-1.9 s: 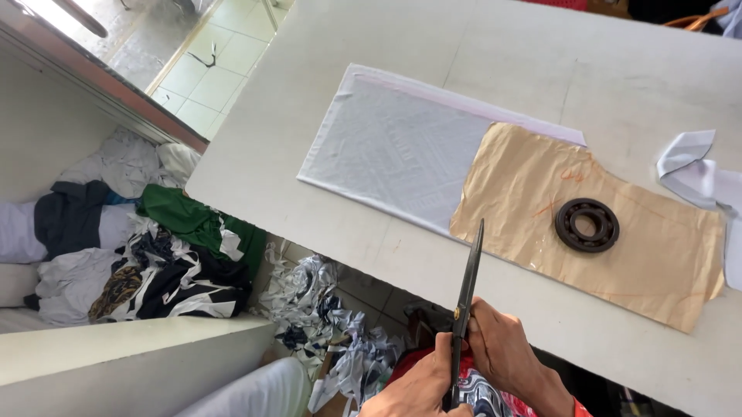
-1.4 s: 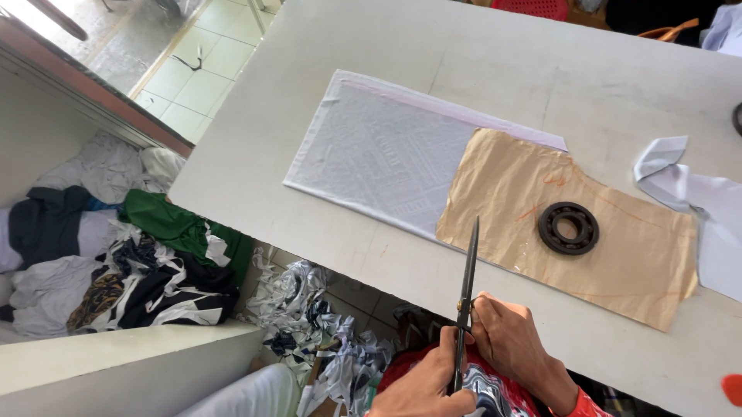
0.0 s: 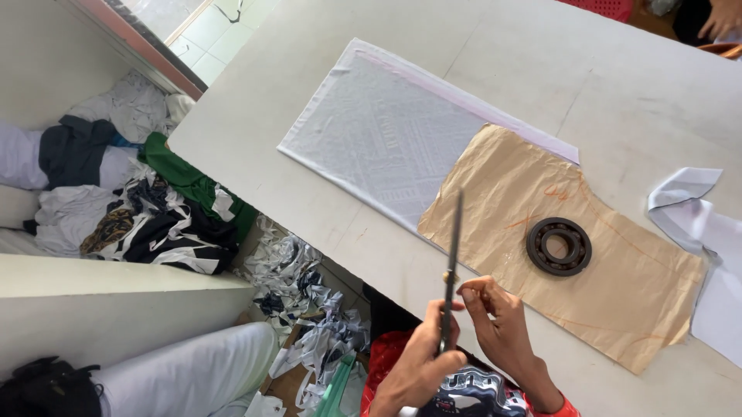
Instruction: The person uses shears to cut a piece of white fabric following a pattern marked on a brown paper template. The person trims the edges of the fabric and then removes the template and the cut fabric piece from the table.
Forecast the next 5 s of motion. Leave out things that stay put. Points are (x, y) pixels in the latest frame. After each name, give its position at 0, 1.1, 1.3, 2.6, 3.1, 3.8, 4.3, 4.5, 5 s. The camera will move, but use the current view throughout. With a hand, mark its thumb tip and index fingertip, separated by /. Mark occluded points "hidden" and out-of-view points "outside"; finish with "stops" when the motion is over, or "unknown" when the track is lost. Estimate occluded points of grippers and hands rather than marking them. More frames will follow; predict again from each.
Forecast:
black tailor's shears: (450, 278) (657, 245) (668, 233) (621, 203) (601, 190) (581, 179) (565, 169) (562, 162) (551, 155)
left hand: (458, 354)/(463, 314) (334, 222)/(307, 225) (338, 217)/(315, 221) (342, 211)/(319, 218) (343, 212)/(319, 218) (341, 215)/(318, 220) (340, 215)/(318, 220) (340, 215)/(316, 220) (338, 221)/(311, 200)
right hand: (463, 294)/(461, 299) (708, 297)/(687, 267) (731, 272)/(693, 243) (679, 240)/(652, 208) (653, 223)/(628, 192) (630, 209)/(608, 183) (608, 197)/(590, 171) (599, 189)/(583, 168) (588, 182)/(574, 160)

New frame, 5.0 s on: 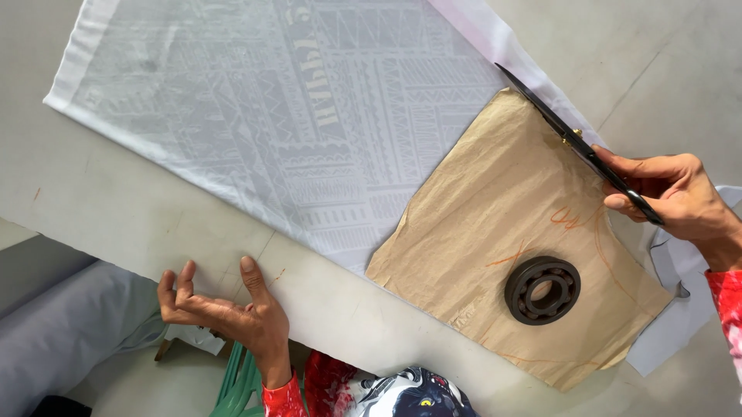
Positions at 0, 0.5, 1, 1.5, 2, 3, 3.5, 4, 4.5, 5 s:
black tailor's shears: (572, 137) (555, 114) (541, 96) (525, 80) (513, 61) (473, 26) (454, 2) outside outside outside
left hand: (239, 259)/(172, 294) (240, 256)/(192, 270) (239, 257)/(192, 268) (236, 256)/(157, 278) (235, 257)/(180, 267) (234, 258)/(151, 283) (228, 262)/(188, 264) (227, 263)/(188, 262) (228, 260)/(186, 269) (229, 260)/(187, 269)
right hand: (609, 204)/(599, 153) (598, 182)/(583, 126) (585, 163)/(567, 110) (570, 147)/(554, 90) (557, 129)/(542, 75) (520, 95)/(499, 38) (500, 76)/(483, 17) (480, 53)/outside (462, 23)/outside (435, 1)/outside

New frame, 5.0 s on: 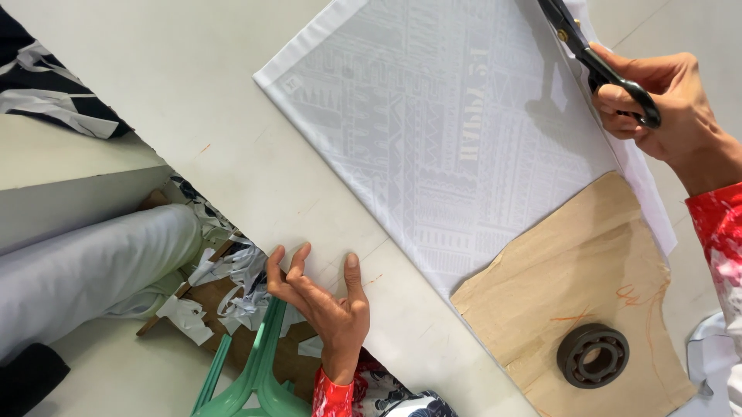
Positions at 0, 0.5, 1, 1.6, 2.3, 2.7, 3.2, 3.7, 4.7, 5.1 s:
black tailor's shears: (570, 31) (564, 16) (550, 4) outside outside (675, 50) (501, 369) outside (269, 328) (145, 258)
left hand: (350, 256)/(313, 254) (350, 257)/(313, 255) (348, 258)/(306, 249) (347, 256)/(312, 251) (344, 259)/(308, 246) (344, 265)/(310, 250) (328, 275)/(304, 258) (334, 264)/(306, 254) (196, 243)/(230, 286) (120, 130)/(136, 192)
right hand: (602, 94)/(585, 53) (600, 79)/(578, 36) (575, 69)/(563, 20) (567, 44)/outside (570, 22)/outside (671, 126)/(665, 105) outside/(481, 378) outside/(386, 416) (305, 379)/(292, 341) (174, 256)/(177, 263)

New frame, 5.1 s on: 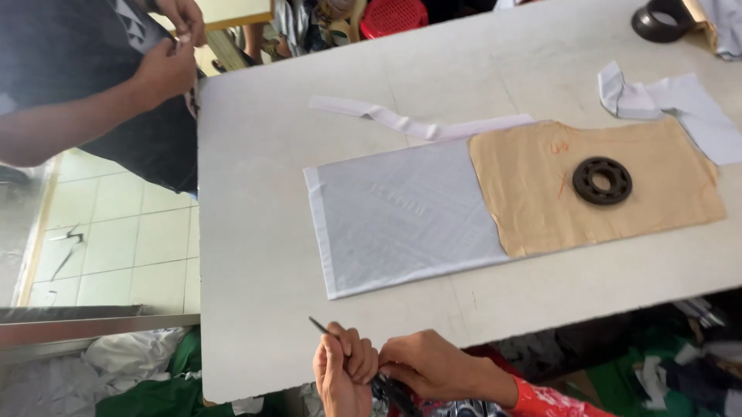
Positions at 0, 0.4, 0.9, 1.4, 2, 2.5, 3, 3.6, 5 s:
black tailor's shears: (376, 376) (383, 365) (364, 355) (248, 348) (263, 341) (254, 349) (243, 347) (276, 333) (514, 310)
left hand: (326, 336)/(348, 356) (338, 318)/(357, 342) (323, 312)/(342, 336) (214, 312)/(232, 340) (246, 343)/(264, 358) (280, 353)/(272, 368) (283, 366)/(284, 365) (266, 321)/(269, 342) (253, 274)/(258, 273)
right hand: (383, 369)/(387, 374) (390, 356)/(400, 363) (374, 346)/(377, 349) (265, 346)/(269, 350) (268, 345)/(264, 362) (294, 360)/(305, 367) (292, 367)/(289, 365) (284, 338)/(286, 347) (494, 376)/(497, 315)

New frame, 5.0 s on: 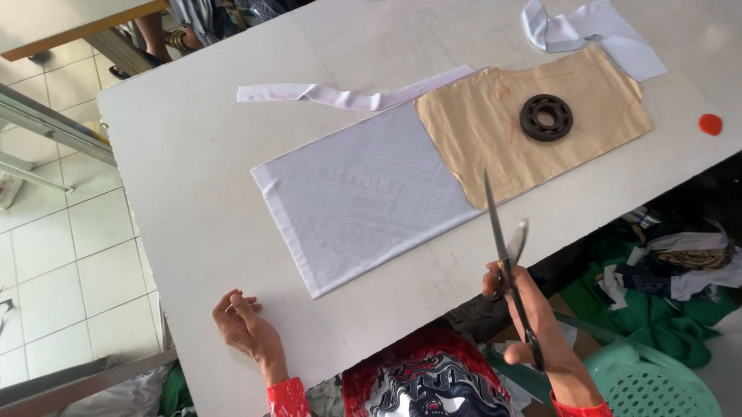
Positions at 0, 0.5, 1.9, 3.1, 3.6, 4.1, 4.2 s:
black tailor's shears: (506, 266) (457, 304) (351, 341) (337, 314) (333, 301) (328, 289) (324, 288)
left hand: (230, 297)/(235, 295) (205, 281)/(209, 280) (318, 286)/(281, 231) stops
right hand: (502, 336)/(489, 274) (443, 355)/(443, 328) (353, 397)/(363, 356) (341, 365)/(349, 328) (337, 347)/(345, 316) (332, 332)/(341, 305) (329, 333)/(337, 302)

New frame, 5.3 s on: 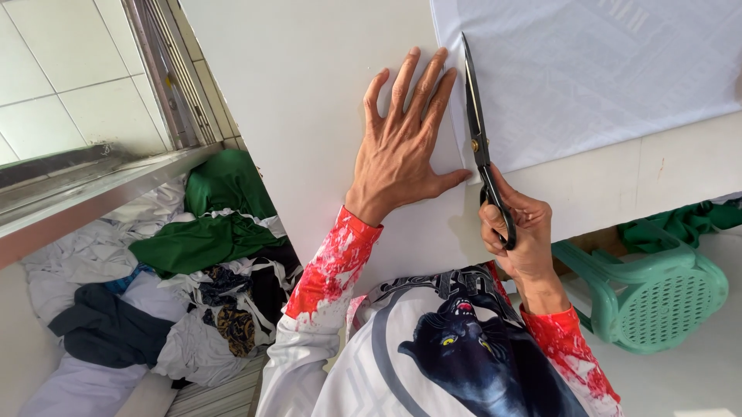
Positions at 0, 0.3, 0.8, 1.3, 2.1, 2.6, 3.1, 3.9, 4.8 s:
black tailor's shears: (479, 145) (481, 132) (479, 116) (477, 100) (473, 77) (471, 57) (471, 39) (447, 35) outside
short white fabric strip: (449, 37) (449, 37) (449, 37) (449, 37) (449, 37) (449, 37) (449, 37) (421, 14) hidden
left hand: (473, 174)/(452, 73) (475, 174)/(453, 73) (472, 172)/(453, 71) (471, 170)/(451, 73) (467, 171)/(452, 72) (467, 173)/(451, 71) (467, 172)/(449, 73) (451, 135)/(447, 87) (547, 234)/(563, 207)
right hand: (486, 211)/(488, 166) (492, 193)/(489, 154) (492, 180)/(488, 141) (496, 163)/(485, 127) (485, 143)/(486, 102) (484, 121)/(484, 80) (490, 100)/(478, 76) (457, 107)/(465, 62) (693, 265)/(730, 241)

